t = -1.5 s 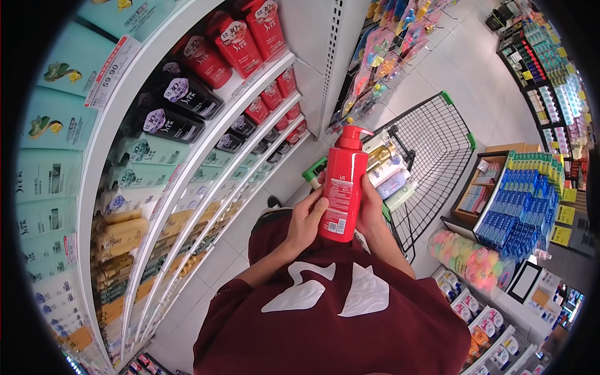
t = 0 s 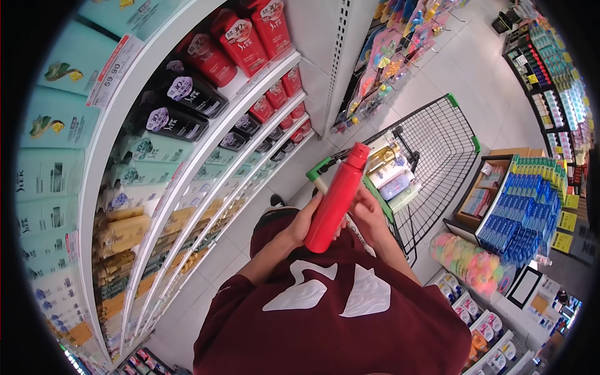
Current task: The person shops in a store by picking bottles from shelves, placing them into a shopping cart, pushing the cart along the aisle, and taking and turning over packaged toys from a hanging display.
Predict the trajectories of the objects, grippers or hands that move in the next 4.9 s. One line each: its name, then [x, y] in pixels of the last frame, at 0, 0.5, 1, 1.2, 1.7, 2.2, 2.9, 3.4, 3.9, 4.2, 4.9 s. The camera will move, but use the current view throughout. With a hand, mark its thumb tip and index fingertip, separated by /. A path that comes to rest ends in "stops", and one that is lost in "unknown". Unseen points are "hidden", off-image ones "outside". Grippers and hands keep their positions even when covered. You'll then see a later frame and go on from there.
red pump bottle: [336, 202] [396, 208] [407, 211] [403, 204] [389, 191] [387, 185] [397, 181] stops
black pump bottle: [195, 95] [195, 95] [195, 95] [195, 95] [195, 95] [195, 95] [195, 95] [195, 95] [194, 91] [199, 91] [230, 154]
left hand: [316, 190]/[345, 208] [364, 204]/[361, 193] [357, 202]/[362, 190] [352, 205]/[359, 194] [337, 212]/[345, 203] [336, 211]/[345, 202] [344, 197]/[350, 186] [200, 114]/[173, 100] [195, 90]/[169, 90] [200, 93]/[177, 91] [226, 170]/[184, 143]
right hand: [357, 206]/[344, 183] [404, 200]/[394, 199] [411, 204]/[407, 205] [403, 196]/[400, 200] [382, 187]/[390, 197] [374, 199]/[381, 197] [355, 185]/[353, 181] [360, 179]/[357, 176] [362, 177]/[358, 174] [362, 177]/[357, 174] [365, 175]/[364, 169]

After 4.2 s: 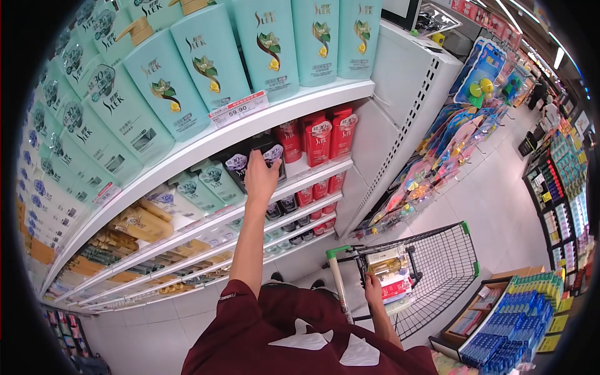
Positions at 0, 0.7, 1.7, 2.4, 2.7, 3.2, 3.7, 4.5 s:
black pump bottle: [273, 158] [288, 218] [367, 270] [367, 274] [376, 267] [351, 275] [356, 283] [356, 282]
left hand: [278, 162]/[261, 149] [291, 226]/[268, 193] [362, 278]/[365, 265] [363, 282]/[366, 269] [367, 289]/[364, 258] [344, 283]/[365, 283] [343, 282]/[369, 297] [342, 281]/[368, 295]
right hand: [367, 277]/[364, 274] [371, 275]/[371, 271] [383, 294]/[351, 278] [385, 296]/[351, 282] [375, 299]/[375, 270] [376, 292]/[382, 277] [370, 292]/[361, 283] [370, 290]/[360, 281]

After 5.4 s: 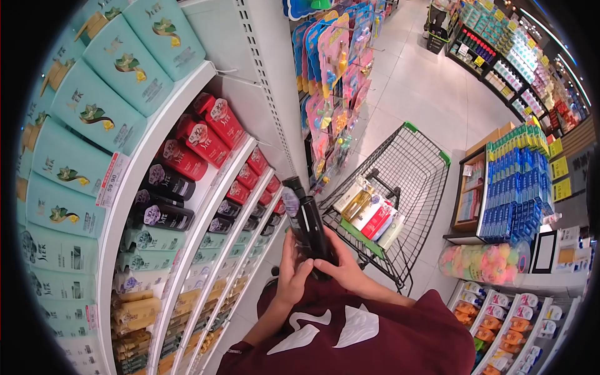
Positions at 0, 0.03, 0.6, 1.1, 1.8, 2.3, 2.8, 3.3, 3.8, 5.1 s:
black pump bottle: [308, 228] [309, 226] [371, 233] [391, 232] [392, 228] [389, 215] stops
wire shopping cart with green trim: [389, 202] [389, 202] [389, 202] [389, 202] [389, 202] [391, 200] [385, 207] [387, 212] [390, 220] [408, 210]
left hand: [311, 261]/[295, 228] [311, 261]/[294, 228] [342, 250]/[345, 235] [340, 249]/[341, 236] [337, 248]/[340, 241] [338, 250]/[338, 242] [337, 255]/[338, 239] [393, 314]/[400, 308] unknown
right hand: [316, 261]/[318, 228] [316, 259]/[319, 228] [377, 230]/[369, 230] [387, 231]/[388, 234] [375, 246]/[376, 243] [381, 259]/[382, 254] [378, 290]/[388, 277] [386, 298]/[393, 286] [398, 300]/[403, 287] [430, 290]/[432, 277]

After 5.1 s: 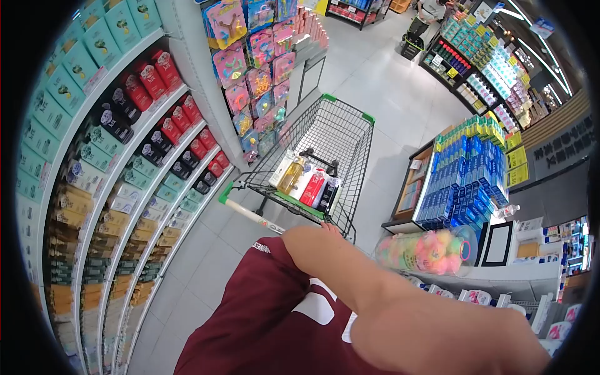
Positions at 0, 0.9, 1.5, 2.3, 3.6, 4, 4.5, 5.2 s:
wire shopping cart with green trim: [316, 166] [332, 164] [352, 178] [358, 205] [320, 254] [311, 254] [313, 244] [281, 223]
right hand: [321, 238]/[323, 223] [354, 240]/[354, 223] [385, 247]/[384, 232] [398, 269]/[395, 256] [393, 286]/[385, 280] [386, 266]/[378, 262] [370, 219]/[369, 217] [344, 187]/[343, 187]

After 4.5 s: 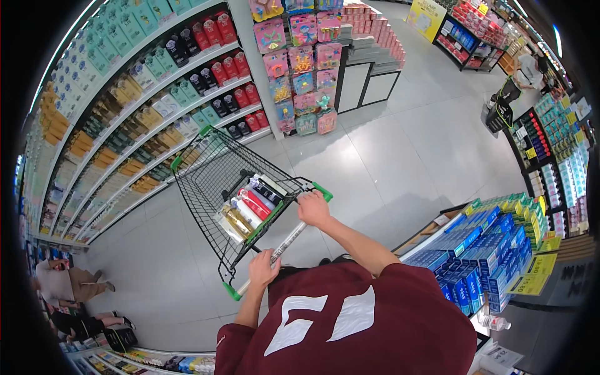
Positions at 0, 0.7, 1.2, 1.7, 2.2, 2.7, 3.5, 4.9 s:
wire shopping cart with green trim: [238, 194] [229, 145] [226, 116] [244, 79] [248, 62] [230, 73] [222, 58] [222, 58]
pink slingshot toy package: [265, 7] [265, 7] [265, 7] [265, 7] [265, 7] [265, 7] [263, 5] [270, 24]
left hand: [278, 259]/[272, 251] [280, 211]/[275, 218] [284, 184]/[281, 198] [286, 156]/[288, 171] [289, 137]/[295, 152] [281, 140]/[285, 152] [261, 124]/[261, 129] [266, 32]/[266, 32]
right hand: [300, 207]/[301, 205] [296, 165]/[297, 166] [296, 141]/[298, 142] [295, 119]/[297, 119] [295, 104]/[297, 104] [284, 54]/[280, 50] [276, 11]/[278, 8] [286, 27]/[281, 29]

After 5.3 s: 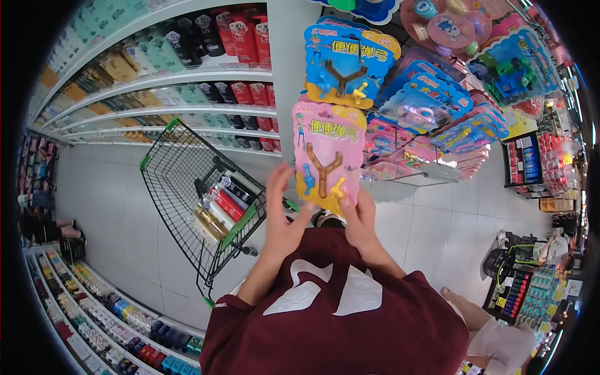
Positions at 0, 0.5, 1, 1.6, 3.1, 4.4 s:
pink slingshot toy package: [328, 157] [296, 176] [303, 177] [301, 177] [295, 181] [339, 137]
left hand: [308, 204]/[289, 170] [271, 202]/[293, 179] [291, 200]/[298, 186] [293, 202]/[301, 191] [283, 205]/[293, 190] [284, 194]/[276, 166]
right hand: [336, 203]/[333, 180] [327, 210]/[330, 187] [334, 209]/[337, 191] [335, 208]/[335, 198] [329, 211]/[330, 201] [340, 194]/[342, 176]

